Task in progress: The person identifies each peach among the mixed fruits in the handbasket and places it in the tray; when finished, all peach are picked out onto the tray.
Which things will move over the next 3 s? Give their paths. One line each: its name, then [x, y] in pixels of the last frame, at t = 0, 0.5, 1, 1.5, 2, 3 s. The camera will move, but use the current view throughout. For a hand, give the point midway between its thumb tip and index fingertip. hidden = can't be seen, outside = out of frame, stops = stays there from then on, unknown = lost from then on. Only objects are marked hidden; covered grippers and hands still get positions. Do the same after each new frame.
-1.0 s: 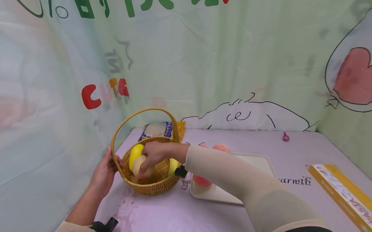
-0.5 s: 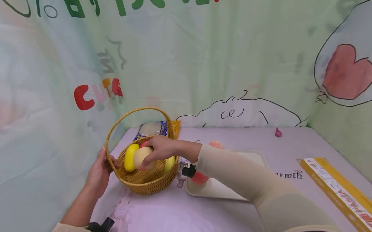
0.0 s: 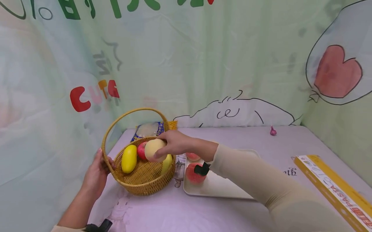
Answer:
pale yellow peach: [155, 150] [174, 145] [194, 144] [209, 150] [214, 163] [217, 165]
right hand: [165, 151] [183, 147] [202, 146] [218, 150] [222, 162] [229, 156]

